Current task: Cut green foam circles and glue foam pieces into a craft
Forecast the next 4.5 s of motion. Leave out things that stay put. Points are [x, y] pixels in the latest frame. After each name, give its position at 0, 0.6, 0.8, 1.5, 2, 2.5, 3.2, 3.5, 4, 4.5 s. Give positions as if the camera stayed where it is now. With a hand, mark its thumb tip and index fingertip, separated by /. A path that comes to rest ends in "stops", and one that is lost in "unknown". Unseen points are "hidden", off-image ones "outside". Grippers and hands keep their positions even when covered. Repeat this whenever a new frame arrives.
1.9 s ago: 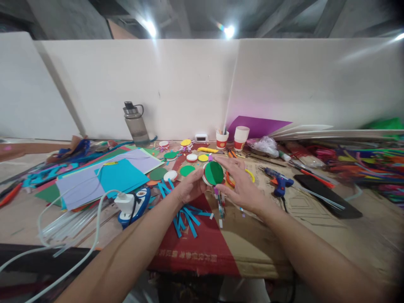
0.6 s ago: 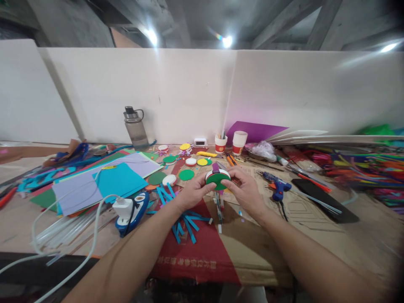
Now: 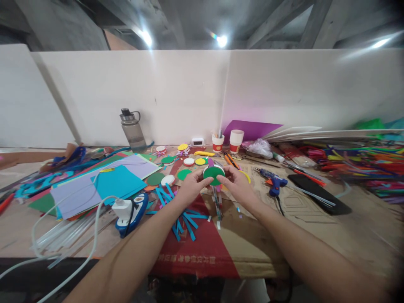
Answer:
green foam disc craft with purple tabs: [213, 175] [211, 176] [210, 172] [202, 169] [199, 170] [199, 172] [197, 175] [197, 174] [202, 166] [210, 173]
pen with red end: [219, 200] [219, 200] [219, 200] [219, 200] [219, 200] [222, 200] [232, 175] [247, 183] [250, 159] [241, 173]
left hand: [217, 178]/[216, 175] [209, 171]/[211, 173] [207, 171]/[208, 168] [198, 163]/[199, 165] [198, 164]/[197, 163] [199, 165]/[202, 164] [198, 168]/[198, 163] [197, 167]/[199, 163] [204, 160]/[205, 158] [210, 163]/[212, 163]
right hand: [218, 176]/[218, 176] [224, 170]/[223, 172] [228, 168]/[228, 174] [226, 173]/[224, 176] [237, 164]/[234, 170] [223, 190]/[219, 193] [229, 175]/[230, 176] [230, 171]/[227, 170] [222, 150]/[221, 153] [222, 160]/[221, 162]

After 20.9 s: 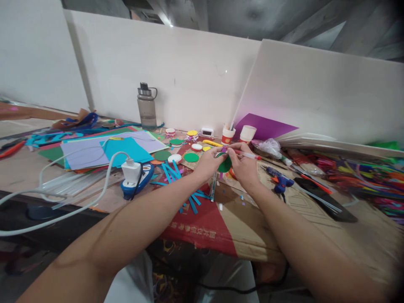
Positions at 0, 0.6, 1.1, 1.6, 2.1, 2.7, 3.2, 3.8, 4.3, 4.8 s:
green foam disc craft with purple tabs: [224, 162] [224, 162] [224, 162] [224, 162] [224, 162] [224, 162] [222, 161] [214, 151] [207, 151] [206, 151]
pen with red end: [246, 154] [246, 154] [247, 154] [247, 153] [247, 153] [247, 153] [249, 153] [241, 156] [230, 163] [227, 173]
left hand: [228, 154]/[230, 148] [228, 155]/[232, 148] [228, 155]/[231, 148] [228, 155]/[230, 148] [227, 154]/[230, 149] [227, 154]/[229, 148] [226, 152]/[227, 150] [213, 141]/[215, 143] [210, 144]/[209, 144] [209, 146]/[205, 143]
right hand: [229, 149]/[228, 150] [230, 148]/[228, 150] [230, 148]/[229, 149] [230, 148]/[230, 149] [231, 148]/[230, 149] [230, 148]/[230, 149] [234, 147]/[232, 147] [230, 150]/[229, 147] [224, 161]/[221, 157] [229, 167]/[221, 164]

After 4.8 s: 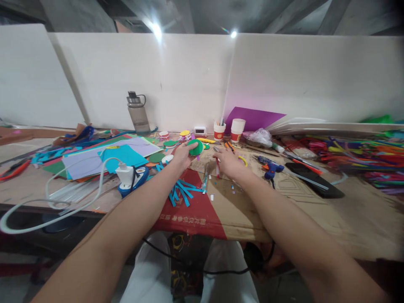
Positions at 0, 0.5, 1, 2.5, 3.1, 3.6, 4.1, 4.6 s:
green foam disc craft with purple tabs: [195, 149] [188, 140] [167, 124] [182, 135] [191, 150] [198, 163] stops
blue foam strip: hidden hidden [194, 186] [211, 144] [217, 144] [213, 147] [197, 135] [201, 139]
left hand: [198, 144]/[194, 141] [190, 136]/[187, 136] [166, 117]/[167, 120] [185, 127]/[181, 128] unknown
right hand: [220, 161]/[213, 159] [214, 167]/[202, 165] [192, 169]/[189, 170] [217, 148]/[217, 144] [223, 141]/[223, 139] [214, 145]/[212, 142] [203, 159]/[201, 157] [206, 150]/[206, 151]

